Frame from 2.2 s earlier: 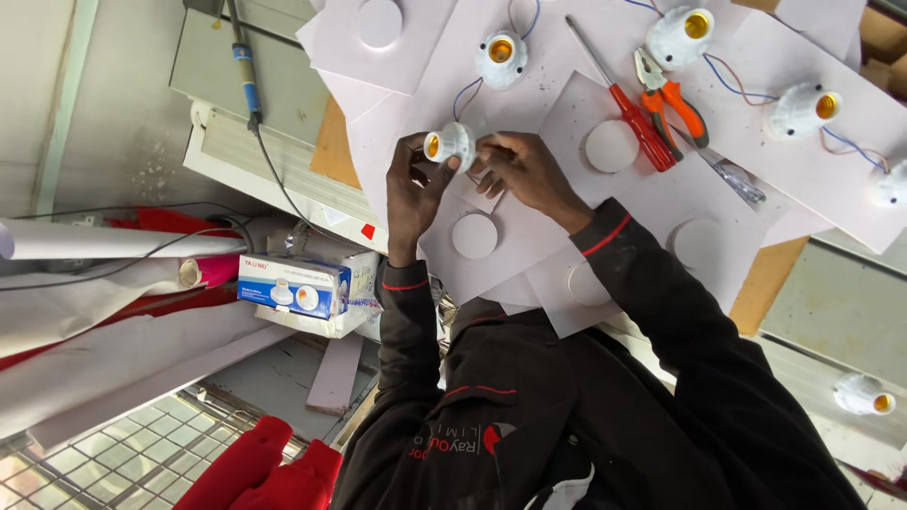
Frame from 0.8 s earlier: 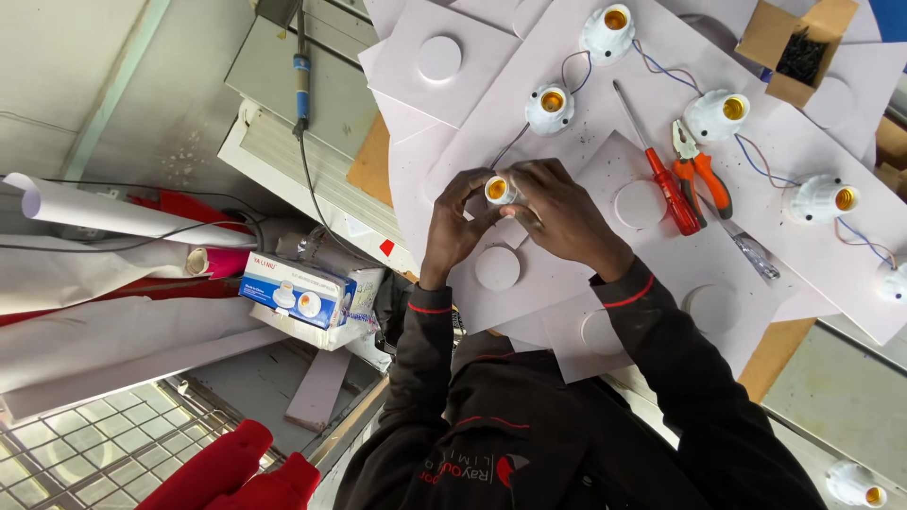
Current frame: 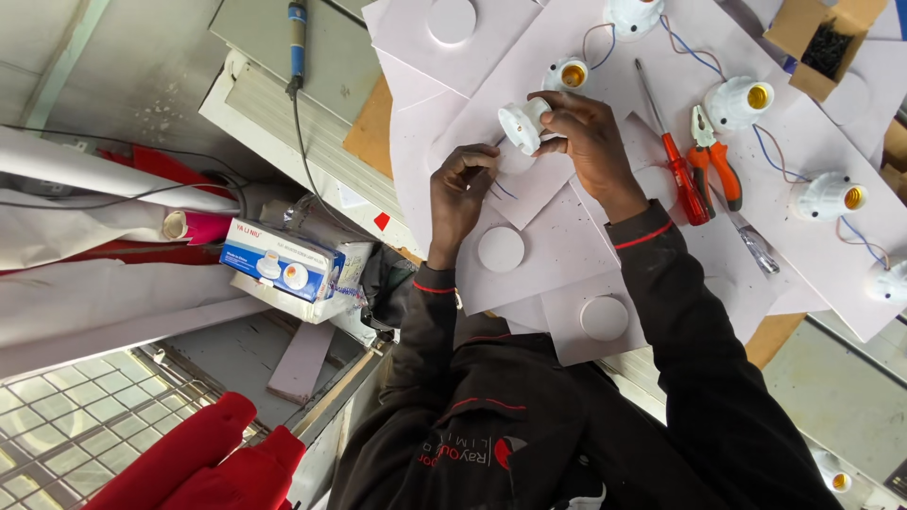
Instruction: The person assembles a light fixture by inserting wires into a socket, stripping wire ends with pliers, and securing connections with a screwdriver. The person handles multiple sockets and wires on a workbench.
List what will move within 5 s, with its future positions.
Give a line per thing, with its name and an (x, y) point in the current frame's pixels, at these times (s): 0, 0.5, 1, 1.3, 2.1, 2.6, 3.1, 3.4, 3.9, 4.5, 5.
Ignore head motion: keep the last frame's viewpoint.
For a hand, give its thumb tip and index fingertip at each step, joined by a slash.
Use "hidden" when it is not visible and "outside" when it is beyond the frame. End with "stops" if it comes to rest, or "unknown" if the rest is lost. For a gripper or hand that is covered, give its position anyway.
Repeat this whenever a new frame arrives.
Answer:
white bulb socket: (524, 125) (508, 140) (488, 155) (481, 163) (503, 151) (505, 148) stops
blue and brown wire pair: (495, 167) (492, 197) (532, 113) (530, 115) hidden hidden hidden hidden hidden hidden hidden
left hand: (495, 165)/(497, 163) (492, 171)/(494, 160) (478, 179)/(473, 170) (480, 184)/(445, 148) (478, 183)/(472, 150) (477, 181)/(478, 154) (487, 175)/(486, 165) (491, 173)/(488, 173) stops
right hand: (544, 116)/(528, 104) (524, 135)/(505, 107) (500, 159)/(487, 135) (491, 170)/(479, 145) (505, 172)/(498, 131) (511, 164)/(505, 125) (510, 177)/(508, 128) (509, 180)/(508, 130) (507, 180)/(508, 130) (514, 184)/(525, 90) (515, 180)/(529, 87)

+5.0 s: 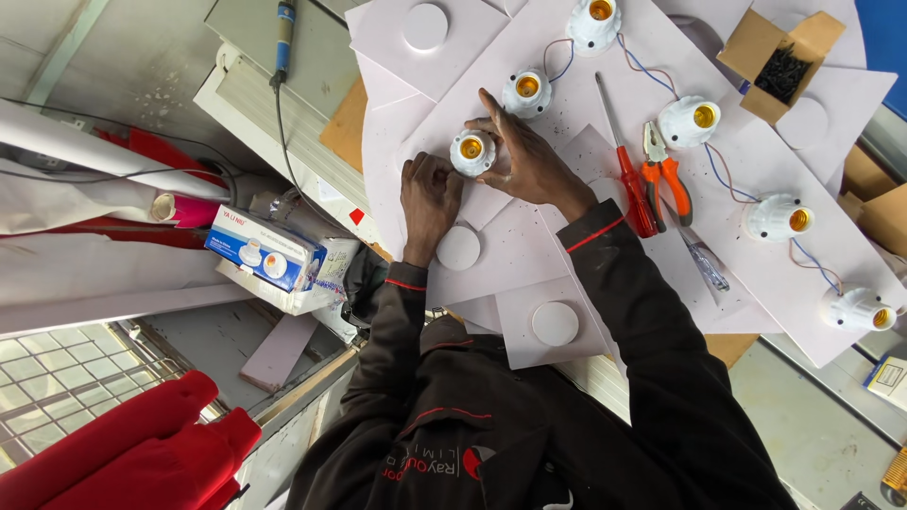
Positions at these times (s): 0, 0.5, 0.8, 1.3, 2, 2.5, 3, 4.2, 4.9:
white bulb socket: (472, 152) (469, 151) (469, 151) (469, 151) (483, 150) (502, 209) stops
orange-handled pliers: (659, 169) (659, 169) (659, 169) (659, 169) (659, 169) (659, 169) (659, 182) (457, 187) (443, 180)
blue and brown wire pair: hidden (489, 126) (491, 120) (488, 123) (456, 163) (473, 145) (465, 156) (452, 136) (460, 145)
left hand: (453, 176)/(448, 180) (449, 175)/(446, 180) (448, 177)/(445, 181) (447, 178)/(444, 181) (449, 178)/(447, 182) (458, 171)/(460, 170) (460, 169)/(463, 166) (448, 146)/(457, 142) (417, 149)/(429, 148)
right hand: (474, 181)/(485, 91) (484, 172)/(495, 82) (505, 155)/(503, 97) (553, 133)/(557, 110) (482, 160)/(478, 133) (608, 186)/(635, 150) (651, 193)/(677, 161) (449, 195)/(458, 164) (437, 182)/(443, 148)

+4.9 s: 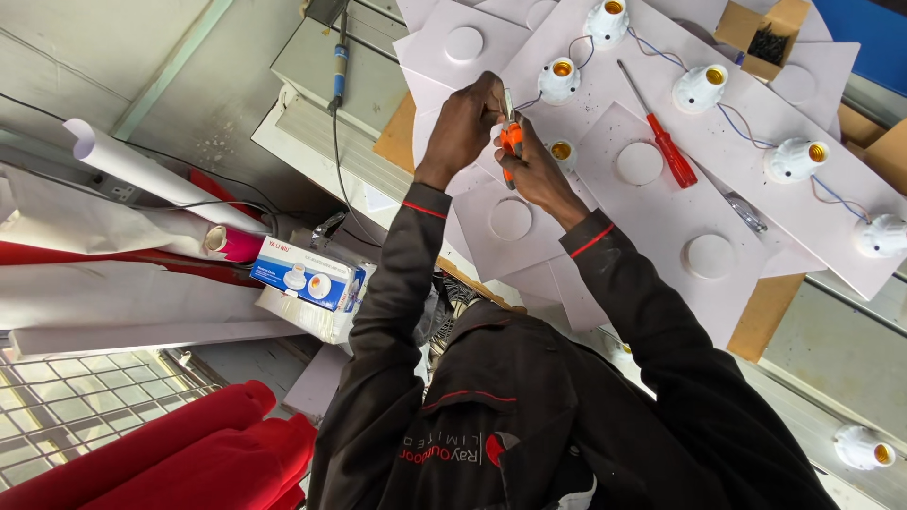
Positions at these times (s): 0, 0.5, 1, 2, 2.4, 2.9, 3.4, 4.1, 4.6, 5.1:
orange-handled pliers: (510, 136) (522, 128) (526, 114) (528, 121) (534, 112) (531, 114) (550, 111) (592, 77) (601, 69) (578, 81)
blue and brown wire pair: (523, 105) (531, 103) (533, 104) (537, 106) (545, 99) (545, 99) (536, 105) (523, 114) (528, 95) (542, 87)
left hand: (484, 116)/(498, 108) (490, 118)/(500, 114) (498, 104)/(501, 99) (495, 120)/(501, 109) (485, 66)/(489, 79) (391, 148)/(398, 160) (520, 93)/(526, 59) (499, 131)/(518, 128) (524, 102)/(522, 109) (538, 83)/(541, 83)
right hand: (500, 147)/(501, 121) (492, 146)/(505, 129) (493, 126)/(507, 119) (509, 143)/(503, 125) (508, 137)/(516, 118) (512, 124)/(509, 110) (545, 135)/(529, 111) (574, 97)/(560, 80) (576, 93)/(565, 70) (564, 106)/(571, 87)

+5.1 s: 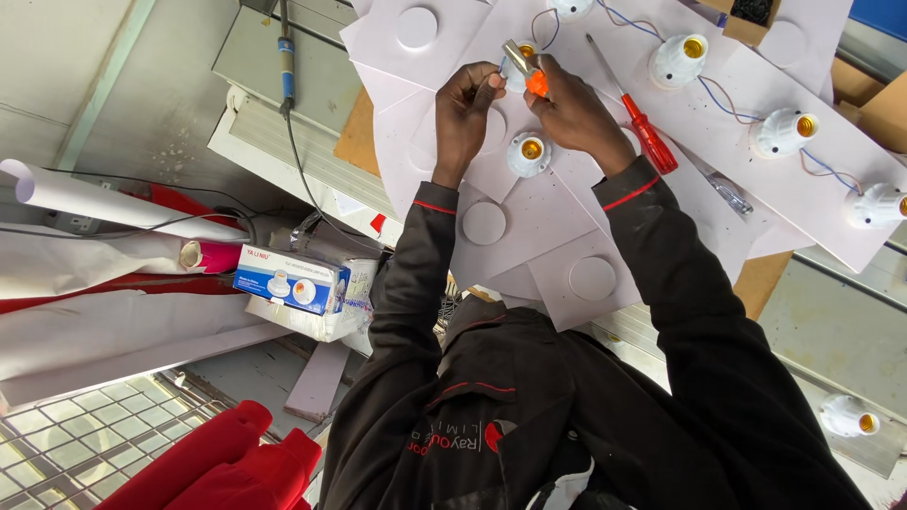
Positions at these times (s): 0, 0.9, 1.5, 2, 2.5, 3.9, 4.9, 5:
white bulb socket: (529, 153) (529, 153) (529, 153) (540, 155) (575, 174) stops
orange-handled pliers: (534, 81) (535, 86) (545, 90) (570, 79) (568, 86) (615, 66) (538, 75) (539, 76)
blue and brown wire pair: (502, 76) (509, 83) (504, 86) (500, 89) (509, 88) (493, 104) (520, 108) (522, 108)
left hand: (496, 75)/(501, 72) (509, 73)/(495, 113) (498, 74)/(503, 71) (544, 174)/(556, 140) (511, 88)/(528, 81) (489, 119)/(498, 108) (510, 79)/(520, 83) (512, 71)/(524, 69)
right hand: (528, 97)/(534, 73) (531, 108)/(531, 79) (521, 99)/(534, 103) (567, 110)/(559, 92) (569, 115)/(560, 95) (613, 53)/(599, 35) (543, 101)/(537, 65) (544, 98)/(540, 55)

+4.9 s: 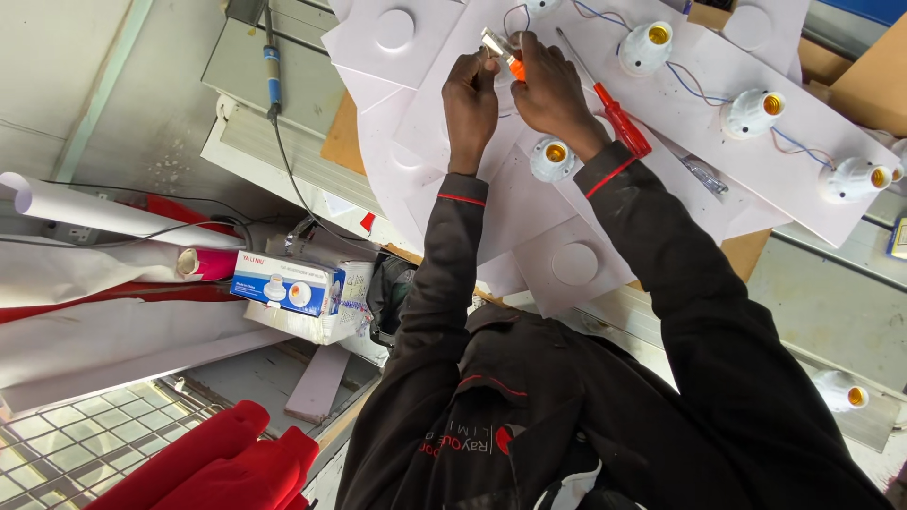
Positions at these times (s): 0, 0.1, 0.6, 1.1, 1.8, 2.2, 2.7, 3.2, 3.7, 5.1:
orange-handled pliers: (513, 65) (514, 66) (512, 75) (508, 83) (513, 87) (520, 84) (524, 92) (533, 88) (550, 67) (603, 120)
blue and brown wire pair: (496, 96) (498, 96) hidden hidden hidden (500, 92) (495, 87) (491, 83) (487, 78) (472, 103)
left hand: (486, 70)/(496, 73) (487, 61)/(498, 60) (490, 79)/(500, 78) (485, 90)/(498, 84) (491, 92)/(502, 93) (490, 99)/(500, 88) (491, 80)/(496, 71) (511, 95)/(502, 79) (506, 86)/(495, 83) (468, 80)/(475, 75)
right hand: (520, 90)/(512, 55) (521, 87)/(514, 46) (523, 93)/(522, 58) (516, 104)/(519, 67) (519, 109)/(520, 85) (521, 107)/(525, 92) (523, 118)/(533, 94) (535, 104)/(540, 89) (551, 85)/(556, 59) (487, 73)/(470, 67)

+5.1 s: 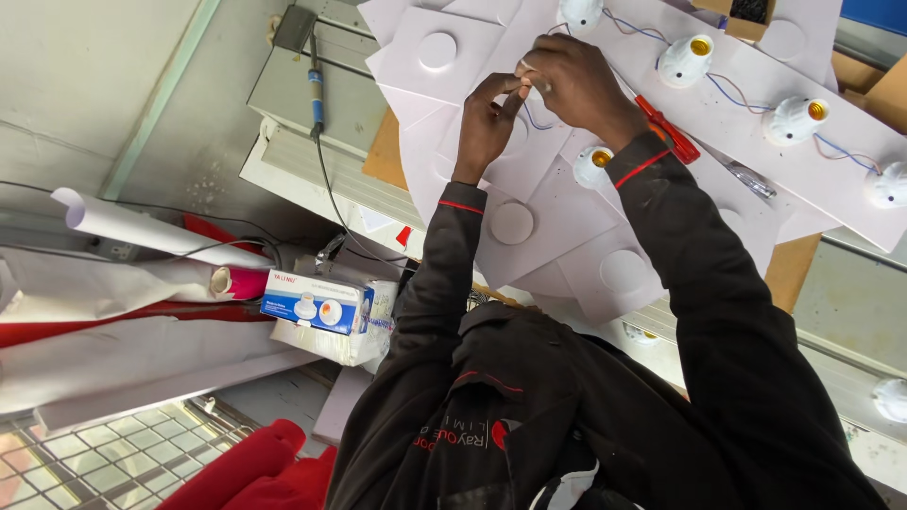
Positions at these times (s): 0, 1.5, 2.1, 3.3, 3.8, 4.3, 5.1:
right hand: (540, 80)/(525, 75) (556, 86)/(552, 84) (556, 61)/(575, 92) (547, 79)/(554, 81) (547, 73)/(546, 77) (546, 70)/(540, 75) (544, 77)/(544, 79)

